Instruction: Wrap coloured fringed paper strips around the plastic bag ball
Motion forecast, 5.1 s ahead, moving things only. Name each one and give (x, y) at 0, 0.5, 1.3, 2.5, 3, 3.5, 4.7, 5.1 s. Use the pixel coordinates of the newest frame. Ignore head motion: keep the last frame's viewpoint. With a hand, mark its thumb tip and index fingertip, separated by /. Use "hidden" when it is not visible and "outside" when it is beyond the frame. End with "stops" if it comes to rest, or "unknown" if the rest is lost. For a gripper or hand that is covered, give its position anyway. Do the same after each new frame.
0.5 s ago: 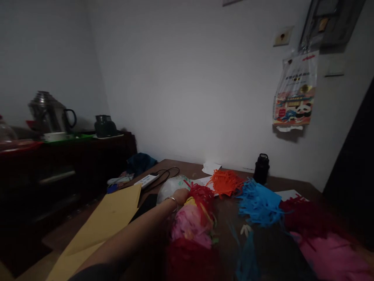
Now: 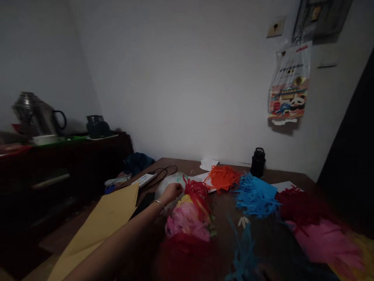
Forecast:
blue fringed paper strip: hidden hidden (251, 269) (249, 270) (243, 263) (198, 203) stops
blue fringed paper strip: hidden hidden (327, 274) (327, 274) (327, 274) outside (266, 277) (266, 275)
left hand: (186, 189)/(185, 188) (201, 214)/(197, 218) (257, 261)/(251, 271) (250, 266)/(251, 275) (216, 227)/(210, 234) unknown

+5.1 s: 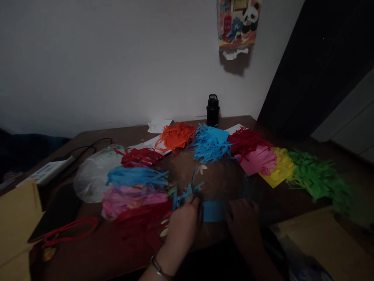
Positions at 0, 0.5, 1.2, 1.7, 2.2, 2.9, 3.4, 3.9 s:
blue fringed paper strip: (214, 211) (212, 208) (210, 229) (212, 231) (210, 232) (210, 239) (210, 238) (210, 244)
left hand: (197, 205)/(201, 203) (196, 202)/(199, 198) (201, 252)/(207, 233) (196, 240)/(202, 243) (192, 232)/(196, 228) (196, 243)/(202, 247) (197, 236)/(205, 233) (200, 247)/(206, 250)
right hand: (229, 206)/(227, 210) (224, 218)/(217, 211) (231, 235)/(224, 236) (232, 231)/(228, 236) (225, 212)/(227, 219) (228, 234)/(224, 240) (229, 230)/(222, 233) (228, 238)/(222, 244)

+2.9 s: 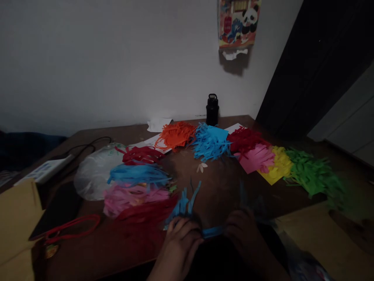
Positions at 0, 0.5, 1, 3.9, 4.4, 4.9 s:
left hand: (198, 238)/(204, 241) (199, 230)/(207, 228) (202, 241)/(208, 244) (129, 171)/(128, 168) (132, 171)/(132, 168) (100, 172)/(111, 172)
right hand: (229, 228)/(225, 234) (229, 224)/(223, 227) (228, 232)/(223, 237) (151, 193)/(156, 200) unknown

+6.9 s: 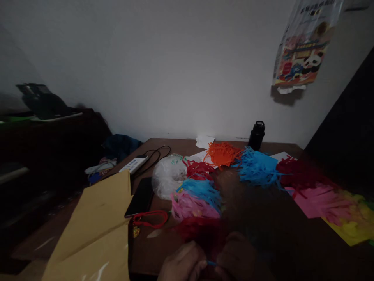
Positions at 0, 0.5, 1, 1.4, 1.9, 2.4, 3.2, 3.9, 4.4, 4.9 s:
blue fringed paper strip: (212, 264) (207, 182) stops
right hand: (218, 262)/(219, 270) (246, 191)/(239, 186) (226, 162)/(226, 163) (224, 157)/(223, 163) (233, 156)/(230, 158) (227, 162)/(227, 164) (224, 163)/(223, 165) stops

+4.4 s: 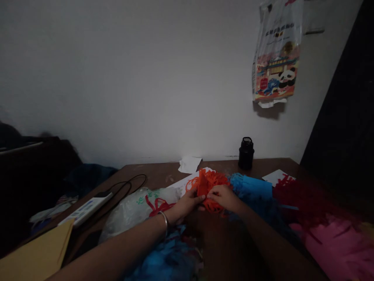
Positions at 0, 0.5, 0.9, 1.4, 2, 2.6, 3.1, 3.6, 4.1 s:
orange fringed paper bunch: (210, 188) (211, 188) (210, 188) (209, 188) (209, 192) (212, 194) (214, 194) stops
left hand: (209, 197)/(209, 191) (209, 197)/(207, 193) (210, 198)/(208, 193) (207, 197)/(205, 192) (206, 197)/(204, 190) (199, 194)/(196, 194) (208, 181)/(207, 186) (209, 190)/(208, 186) (206, 182)/(203, 187)
right hand: (209, 196)/(206, 199) (209, 196)/(207, 199) (210, 195)/(208, 198) (214, 203)/(209, 204) (215, 187)/(210, 188) (218, 178)/(216, 182) (219, 178)/(217, 182) (218, 179)/(216, 183) (229, 181)/(229, 189)

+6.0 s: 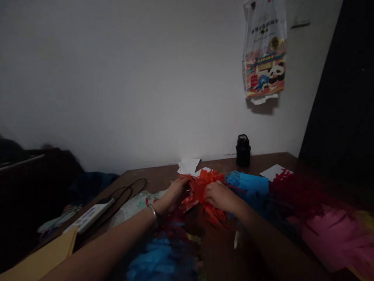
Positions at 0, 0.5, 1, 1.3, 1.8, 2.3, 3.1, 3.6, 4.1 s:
left hand: (195, 179)/(195, 182) (192, 181)/(193, 185) (207, 193)/(204, 192) (204, 194)/(203, 195) (196, 198)/(203, 197) (201, 193)/(193, 199) (205, 198)/(199, 200) stops
right hand: (207, 200)/(204, 201) (212, 193)/(210, 195) stops

